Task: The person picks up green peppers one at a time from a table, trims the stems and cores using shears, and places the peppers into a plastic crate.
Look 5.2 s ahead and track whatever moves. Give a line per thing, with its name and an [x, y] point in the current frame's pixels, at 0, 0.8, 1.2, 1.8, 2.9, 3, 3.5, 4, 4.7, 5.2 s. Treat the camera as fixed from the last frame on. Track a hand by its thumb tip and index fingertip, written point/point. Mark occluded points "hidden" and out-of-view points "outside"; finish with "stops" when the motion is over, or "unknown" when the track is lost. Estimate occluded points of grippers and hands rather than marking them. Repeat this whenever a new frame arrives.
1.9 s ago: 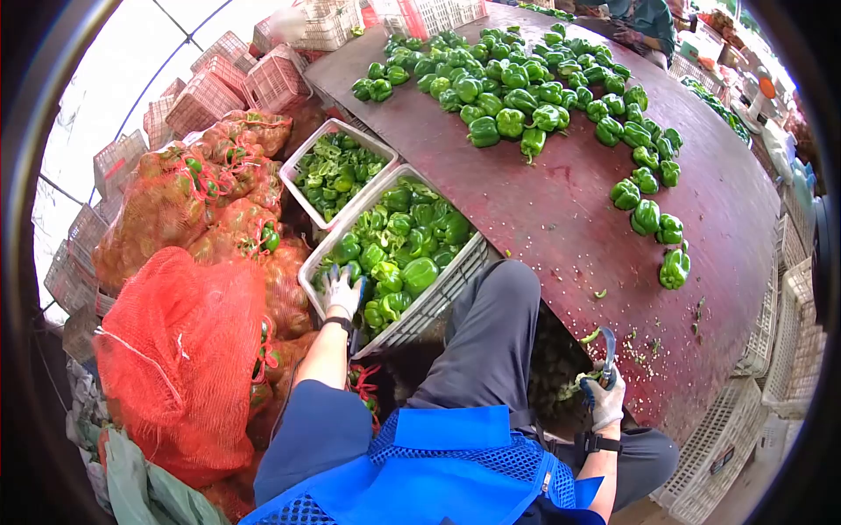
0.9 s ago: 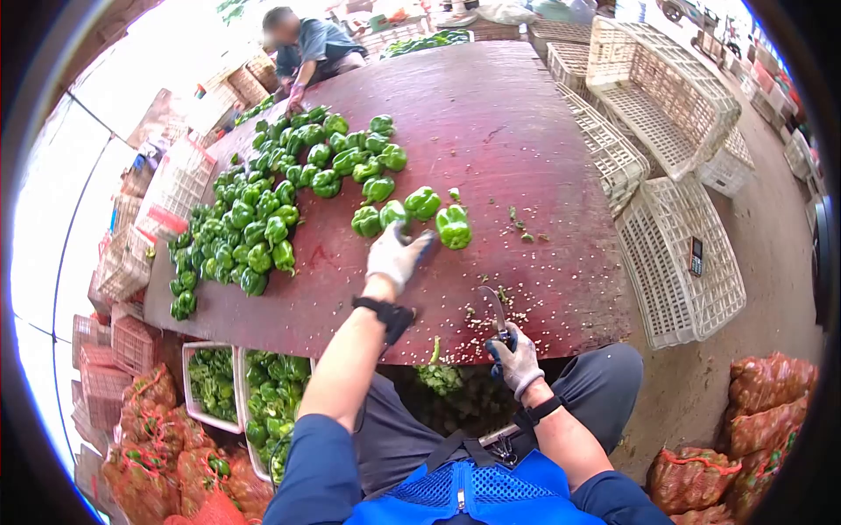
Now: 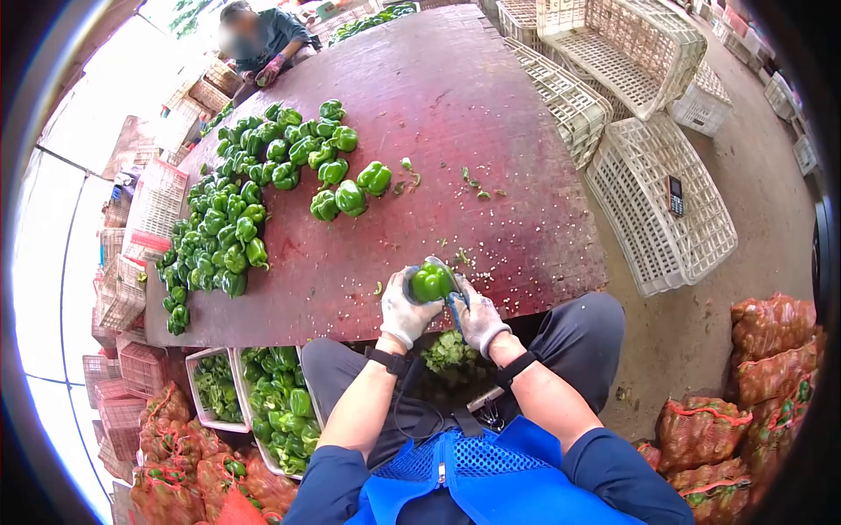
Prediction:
curved knife: [455, 283] [457, 278] [465, 272] [478, 267] [441, 290] [434, 308] [424, 337] [442, 346] [449, 345] [429, 314]
green bell pepper: [430, 282] [432, 305] [439, 311] [440, 308] [375, 316] [321, 332] [277, 438] hidden hidden hidden
left hand: [440, 303]/[418, 272] [435, 311]/[430, 291] [433, 319]/[434, 298] [453, 335]/[420, 298] [358, 321]/[353, 303] [306, 340]/[300, 323] [283, 439]/[274, 435] [276, 421]/[261, 421] [298, 425]/[279, 418] [279, 306]/[269, 295]
right hand: [453, 297]/[456, 276] [440, 325]/[443, 295] [450, 318]/[447, 298] [452, 302]/[456, 287] [434, 330]/[435, 309] [432, 340]/[431, 323] [433, 364]/[428, 346] [454, 366]/[453, 358] [456, 363]/[461, 353] [430, 337]/[432, 320]

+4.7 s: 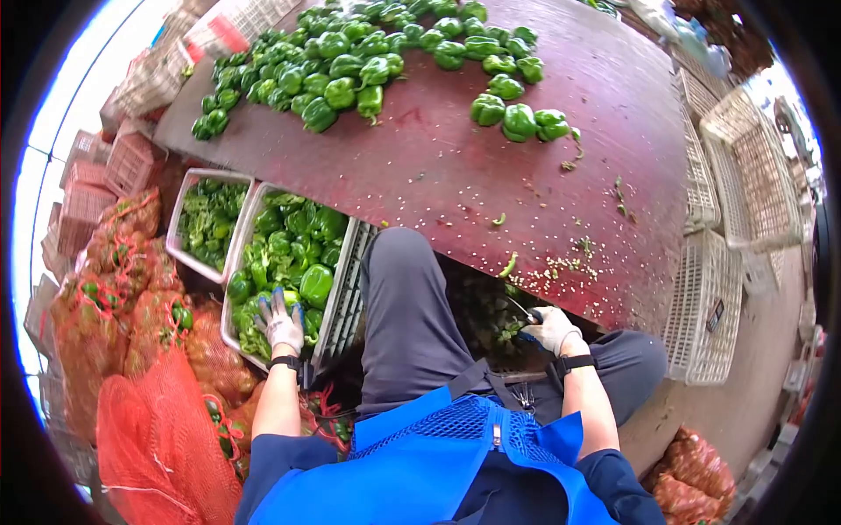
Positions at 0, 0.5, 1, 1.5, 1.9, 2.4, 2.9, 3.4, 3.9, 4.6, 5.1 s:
curved knife: [526, 312] [545, 276] [563, 263] [564, 253] [562, 259] [559, 271] [572, 271] [589, 265] [608, 268] [584, 269] [595, 272]
green bell pepper: [519, 122] [519, 122] [525, 128] [540, 243] [542, 246] [548, 248] [542, 242] [563, 275] [569, 277] [550, 295] [548, 300]
left hand: [296, 307]/[277, 288] [390, 170]/[381, 152] [531, 142]/[531, 110] [547, 257]/[535, 232] [547, 258]/[536, 235] [555, 262]/[540, 221] [549, 238]/[542, 230] [576, 282]/[571, 266] [579, 297]/[569, 263] [571, 295]/[569, 270] [556, 277]/[562, 269]
right hand: [524, 332]/[530, 325] [538, 299]/[541, 282] [555, 284]/[559, 272] [556, 279]/[562, 261] [557, 284]/[571, 254] [552, 292]/[570, 263] [558, 298]/[566, 278] [568, 290]/[568, 273] [583, 282]/[580, 270] [563, 303]/[565, 279] [570, 305]/[573, 278]

